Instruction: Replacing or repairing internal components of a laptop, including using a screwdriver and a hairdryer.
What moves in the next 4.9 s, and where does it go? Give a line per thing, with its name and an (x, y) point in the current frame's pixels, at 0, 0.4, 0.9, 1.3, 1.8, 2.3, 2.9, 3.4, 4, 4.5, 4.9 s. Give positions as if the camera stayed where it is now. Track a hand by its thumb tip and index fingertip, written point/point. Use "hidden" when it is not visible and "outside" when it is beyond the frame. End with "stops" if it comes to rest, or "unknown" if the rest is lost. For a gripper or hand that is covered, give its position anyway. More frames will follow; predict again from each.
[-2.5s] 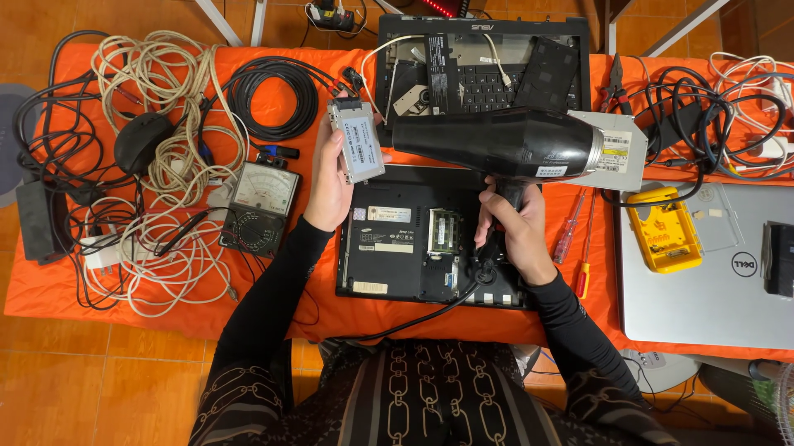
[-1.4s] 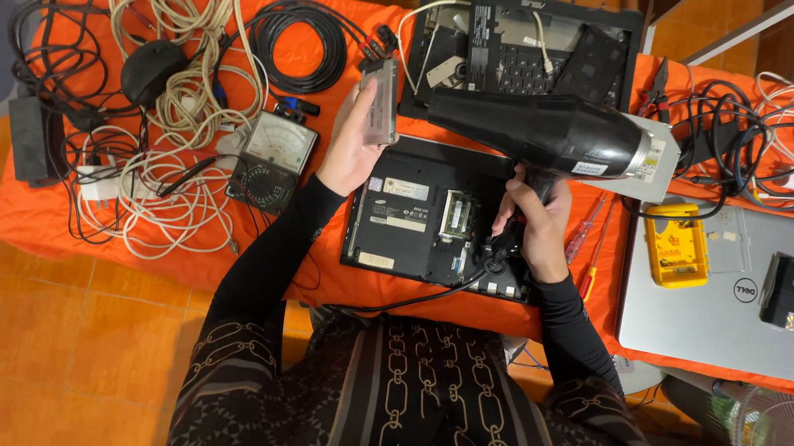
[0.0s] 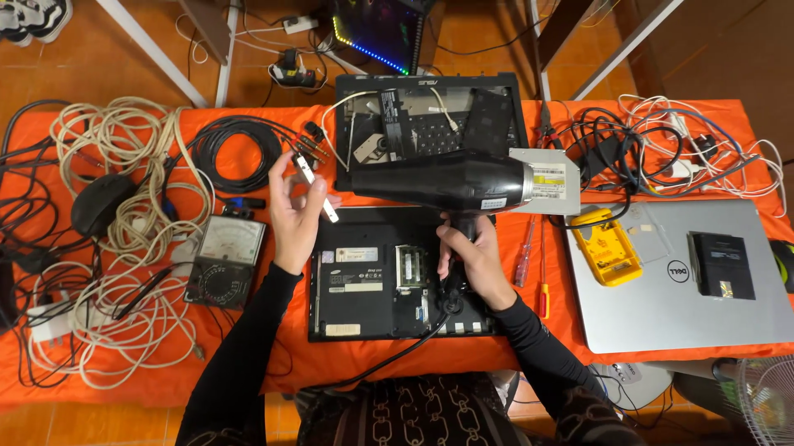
silver laptop hard drive: (315, 187) (314, 187) (307, 183) (311, 179) (308, 178) (309, 178) (305, 180) (315, 177) (312, 176) (304, 174) (303, 169)
left hand: (321, 184)/(292, 151) (318, 182)/(293, 149) (314, 183)/(281, 146) (320, 183)/(280, 147) (316, 179)/(273, 147) (320, 182)/(278, 148) (329, 187)/(267, 146) (344, 192)/(292, 147) (333, 187)/(278, 144) (294, 169)/(285, 147) (280, 166)/(293, 157)

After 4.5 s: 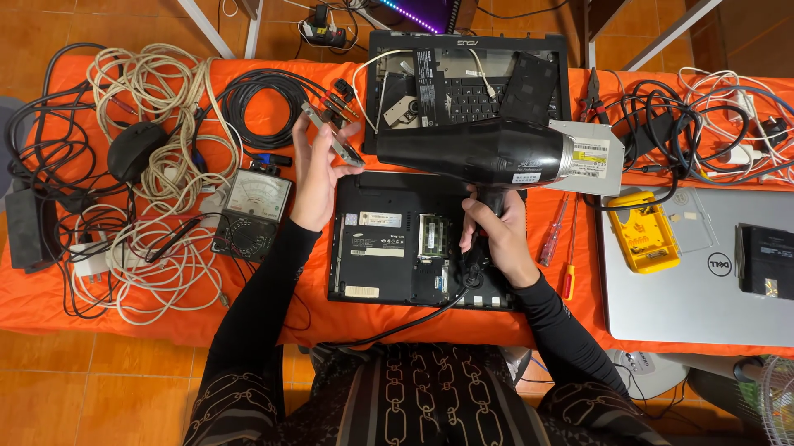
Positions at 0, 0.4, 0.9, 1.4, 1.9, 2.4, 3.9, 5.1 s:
left hand: (323, 128)/(314, 105) (308, 125)/(322, 117) (307, 126)/(314, 102) (309, 126)/(317, 103) (312, 127)/(322, 105) (315, 126)/(325, 108) stops

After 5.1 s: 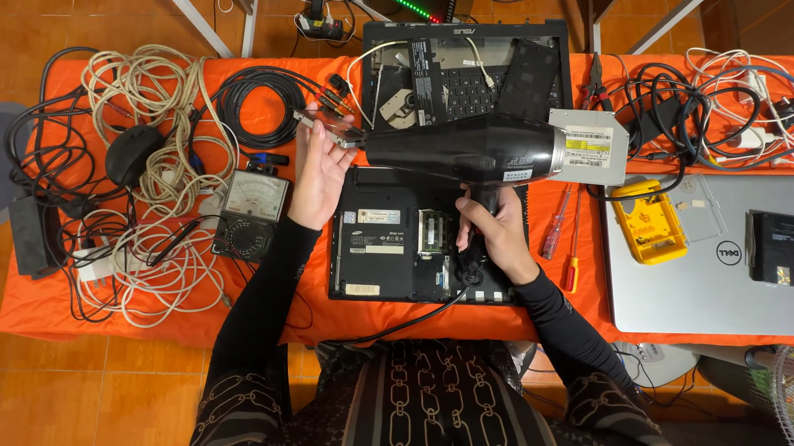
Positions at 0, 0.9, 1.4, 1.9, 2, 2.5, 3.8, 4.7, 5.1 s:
left hand: (314, 126)/(318, 105) (322, 129)/(317, 108) (323, 129)/(318, 107) (323, 129)/(319, 108) (323, 130)/(318, 107) (325, 129)/(315, 103) (325, 129)/(316, 100) (328, 132)/(314, 96) (315, 126)/(340, 104)

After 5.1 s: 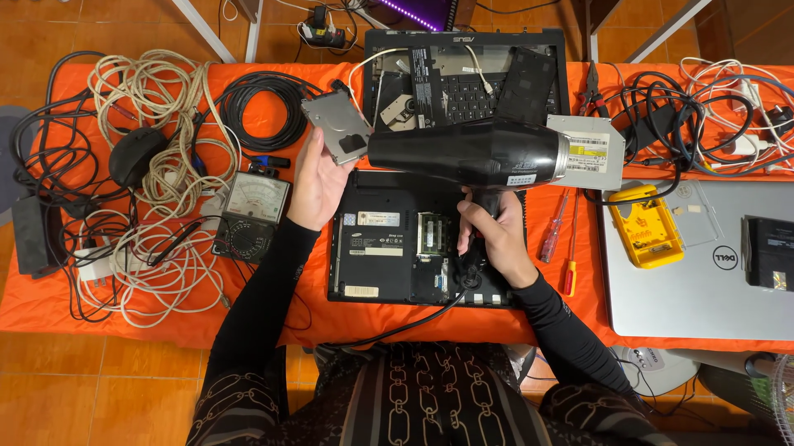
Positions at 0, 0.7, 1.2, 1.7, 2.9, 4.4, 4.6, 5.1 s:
silver laptop hard drive: (339, 126) (340, 147) (334, 151) (335, 148) stops
left hand: (316, 131)/(341, 110) (321, 137)/(337, 125) (344, 151)/(336, 119) (342, 146)/(336, 110) (351, 152)/(336, 124) stops

